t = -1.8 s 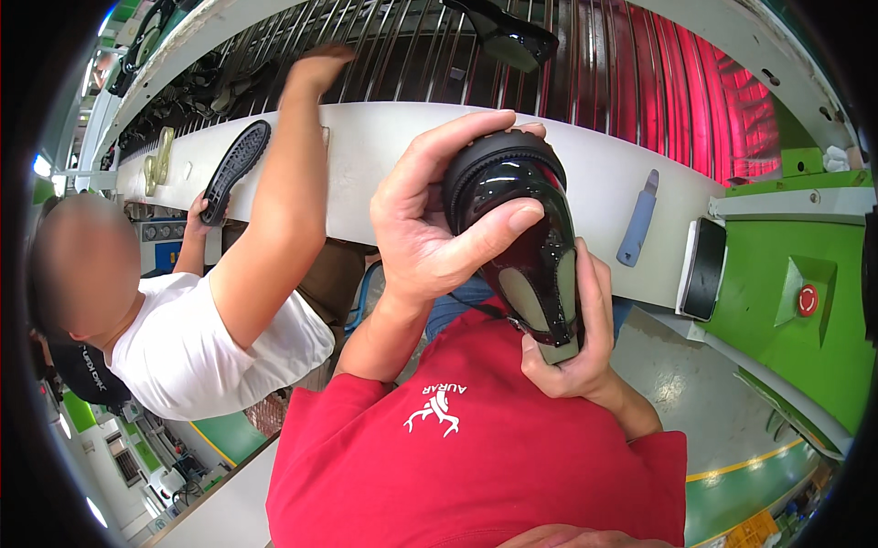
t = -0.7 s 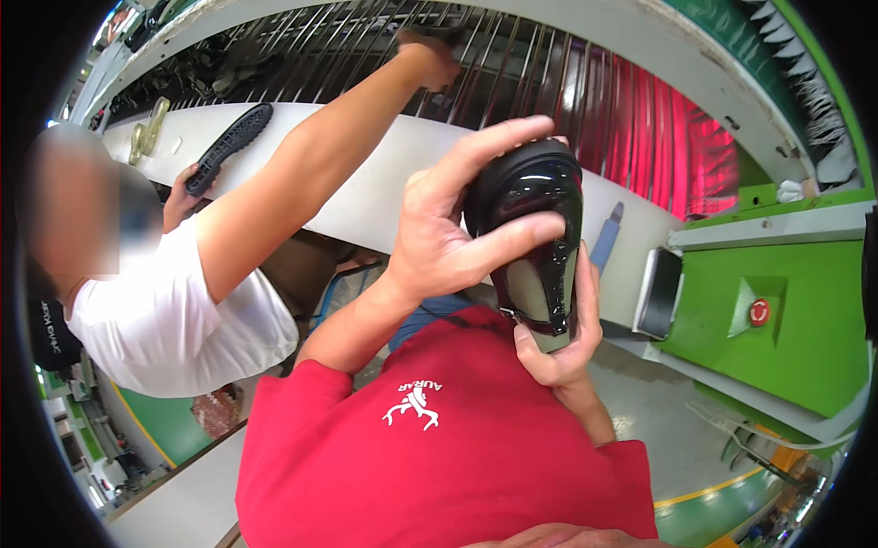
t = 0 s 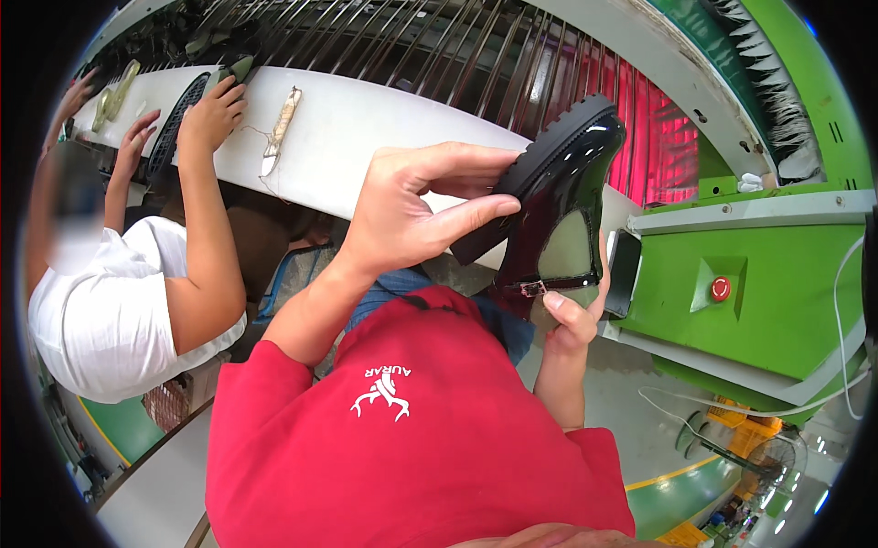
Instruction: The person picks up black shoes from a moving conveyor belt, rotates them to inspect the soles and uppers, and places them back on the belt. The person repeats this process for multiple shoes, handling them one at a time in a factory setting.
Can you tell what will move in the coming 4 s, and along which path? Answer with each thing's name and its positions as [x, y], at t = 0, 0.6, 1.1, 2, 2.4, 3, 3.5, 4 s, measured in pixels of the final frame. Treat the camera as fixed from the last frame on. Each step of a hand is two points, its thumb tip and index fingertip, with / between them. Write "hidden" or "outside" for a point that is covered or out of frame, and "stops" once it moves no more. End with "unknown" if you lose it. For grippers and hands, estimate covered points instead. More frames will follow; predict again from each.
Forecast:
glossy black buckle shoe on a green last: [556, 205] [532, 202] [411, 225] [416, 249] [428, 187] [459, 198] [472, 215] [497, 176]
left hand: [503, 206]/[511, 159] [476, 183]/[483, 155] [365, 177]/[376, 138] [353, 170]/[392, 160] [352, 121]/[363, 90] [396, 169]/[410, 78] [383, 116]/[423, 101] [315, 178]/[422, 146]
right hand: [556, 296]/[578, 205] [532, 285]/[572, 196] [435, 306]/[464, 225] [453, 223]/[458, 194] [463, 285]/[499, 229] [528, 289]/[530, 236] [536, 293]/[551, 249] [658, 145]/[586, 117]

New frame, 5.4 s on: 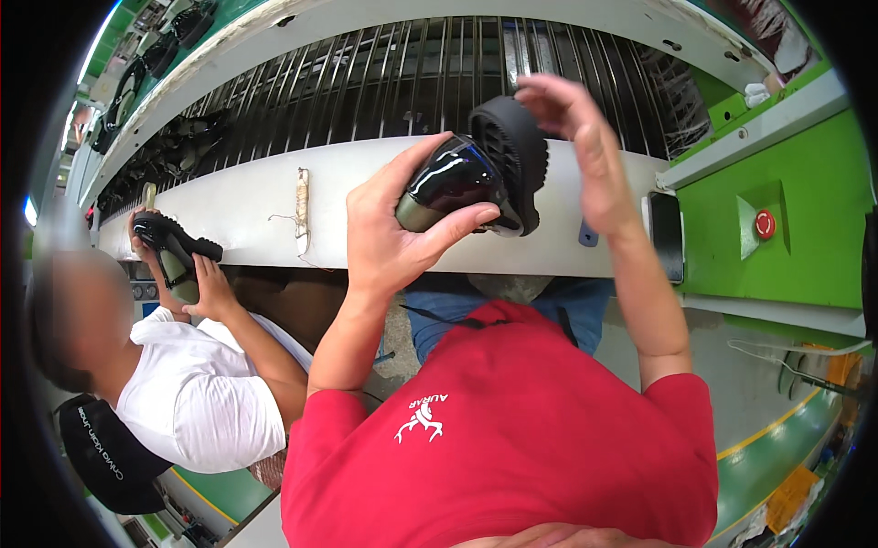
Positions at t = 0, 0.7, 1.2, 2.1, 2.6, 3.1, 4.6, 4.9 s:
glossy black buckle shoe on a green last: [473, 175] [519, 183] [535, 176] [403, 261] [411, 274] [417, 270] [457, 165] [477, 182]
left hand: [495, 213]/[450, 138] [516, 232]/[493, 155] [531, 223]/[504, 151] [414, 300]/[365, 220] [434, 320]/[383, 253] [436, 310]/[401, 256] [440, 203]/[350, 127] [455, 212]/[429, 165]
right hand: [583, 129]/[523, 75] [592, 132]/[524, 123] [597, 138]/[530, 121] [438, 293]/[409, 254] [440, 308]/[410, 289] [460, 289]/[423, 219] [505, 216]/[535, 122] [504, 225]/[524, 140]

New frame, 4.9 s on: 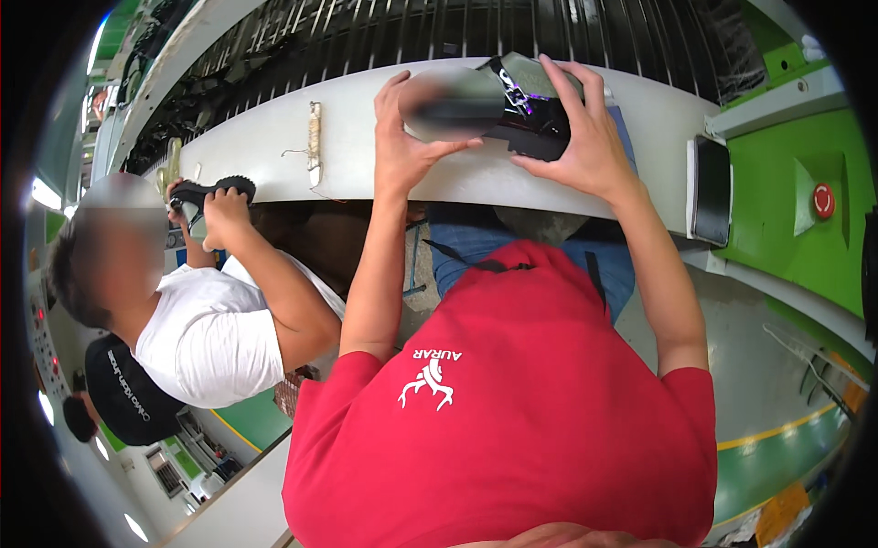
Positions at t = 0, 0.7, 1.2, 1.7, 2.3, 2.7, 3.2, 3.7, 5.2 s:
glossy black buckle shoe on a green last: [494, 105] [507, 100] [504, 116] [498, 117] [511, 120] [534, 120] [540, 107] outside hidden
left hand: [472, 138]/[441, 89] [478, 122]/[448, 80] [472, 143]/[442, 93] [450, 137]/[401, 72] [481, 55]/[454, 17] [509, 52]/[488, 15] [436, 43]/[429, 4] outside/[133, 18] [464, 25]/[463, 18]
right hand: [526, 154]/[544, 59] [522, 149]/[554, 59] [535, 119]/[555, 77] [544, 122]/[570, 83] [551, 189]/[575, 136] [556, 191]/[582, 144] [578, 167]/[584, 135] [619, 64]/[628, 15] unknown

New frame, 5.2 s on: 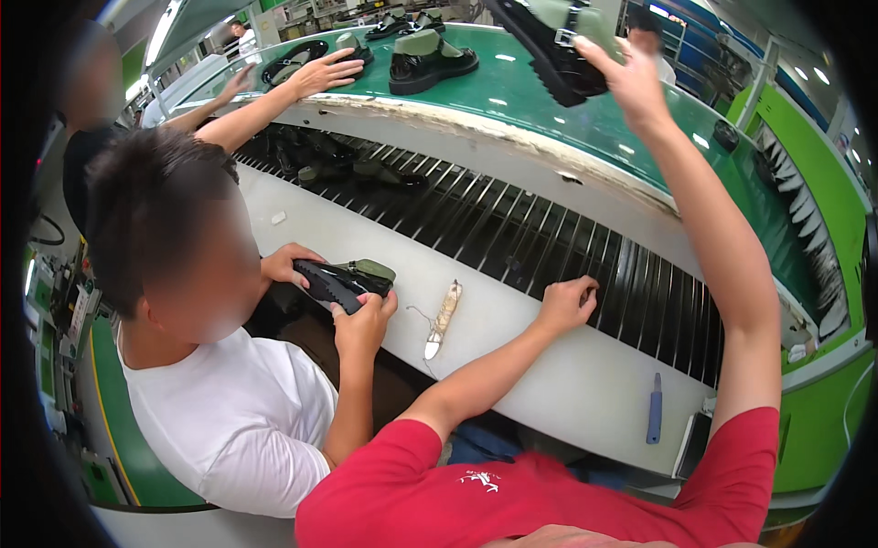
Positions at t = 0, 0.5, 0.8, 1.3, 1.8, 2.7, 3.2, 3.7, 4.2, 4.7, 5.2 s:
glossy black buckle shoe on a green last: [551, 38] [474, 52] [491, 54] [491, 54] [491, 54] [491, 54] [491, 54] [491, 54] [491, 54] [491, 54] [450, 60]
left hand: [595, 294]/[596, 288] [596, 304]/[597, 299] [594, 301]/[597, 295] [591, 308]/[594, 302] [586, 307]/[588, 300] [587, 306]/[585, 302] [588, 309]/[586, 303] [589, 308]/[591, 302] [589, 303]/[592, 297] [519, 101]/[512, 90] [468, 40]/[415, 42]
right hand: [574, 42]/[580, 38] [492, 56]/[502, 46] outside [517, 379]/[523, 379] [523, 377]/[528, 379] [529, 371]/[536, 378] stops

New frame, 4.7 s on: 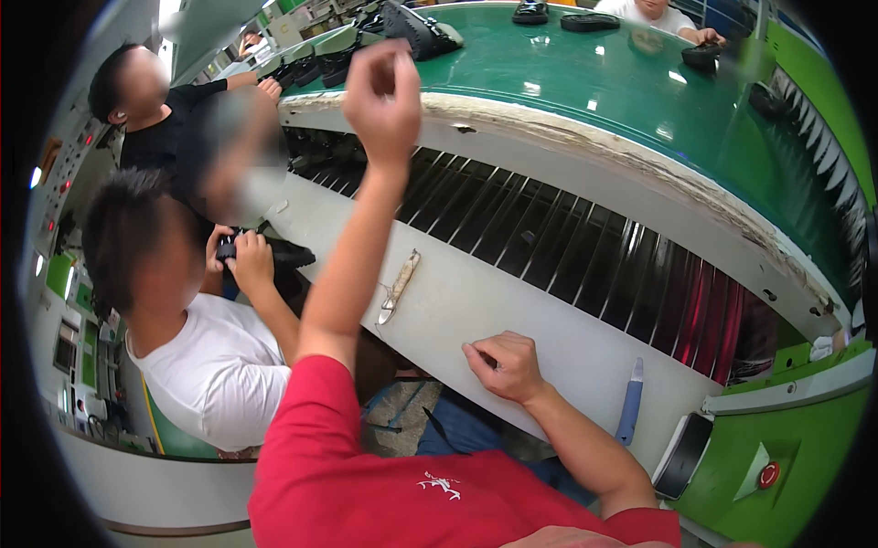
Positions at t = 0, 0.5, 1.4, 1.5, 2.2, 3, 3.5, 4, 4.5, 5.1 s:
glossy black buckle shoe on a green last: [421, 33] [417, 41] [487, 38] [493, 44] [431, 9] [391, 35] [398, 37] stops
left hand: [407, 66]/[401, 59] [423, 18]/[380, 31] [453, 23]/[391, 18] [463, 36]/[400, 25] [619, 319]/[623, 302] [626, 328]/[632, 310] [621, 324]/[624, 311] [617, 313]/[621, 303] [613, 314]/[615, 308] [594, 305]/[599, 297]
right hand: [468, 348]/[477, 355] [471, 345]/[479, 353] [553, 116]/[631, 25] [555, 58]/outside [409, 10]/outside [371, 36]/[394, 9] [350, 28]/outside [378, 184]/[363, 157] [442, 409]/[443, 400] [431, 417]/[436, 410]

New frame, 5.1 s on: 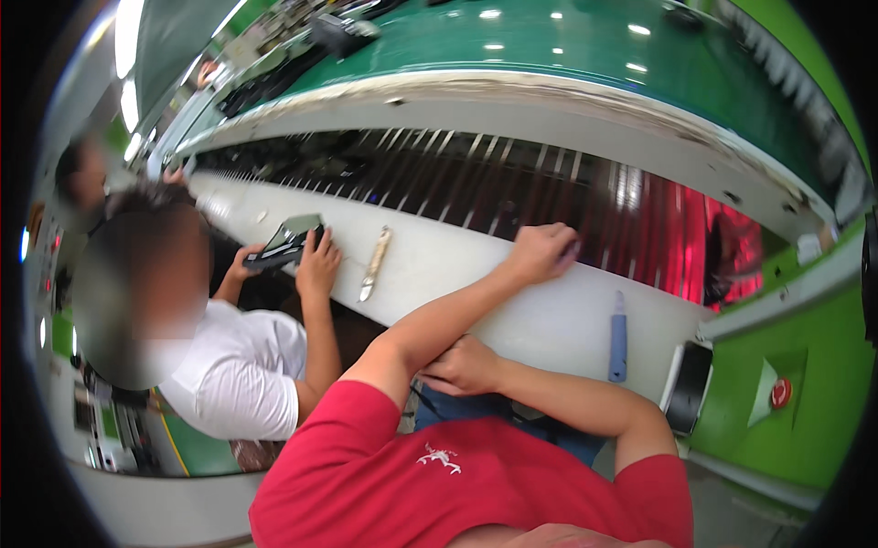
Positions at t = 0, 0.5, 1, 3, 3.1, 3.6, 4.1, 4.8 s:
glossy black buckle shoe on a green last: [343, 34] [343, 34] [343, 34] outside outside outside [503, 11] outside
second black shoe on a green last: [285, 71] [285, 71] [285, 71] [285, 71] [285, 71] [285, 71] [289, 67] [428, 12]
left hand: [569, 249]/[572, 241] [569, 247]/[571, 239] [575, 250]/[575, 242] outside outside [304, 21]/[271, 22] [287, 70]/[259, 78] [450, 29]/[400, 24]
right hand: [426, 380]/[429, 374] [427, 384]/[431, 380] [433, 388]/[432, 382] [454, 258]/[448, 227] [474, 29]/outside outside outside outside

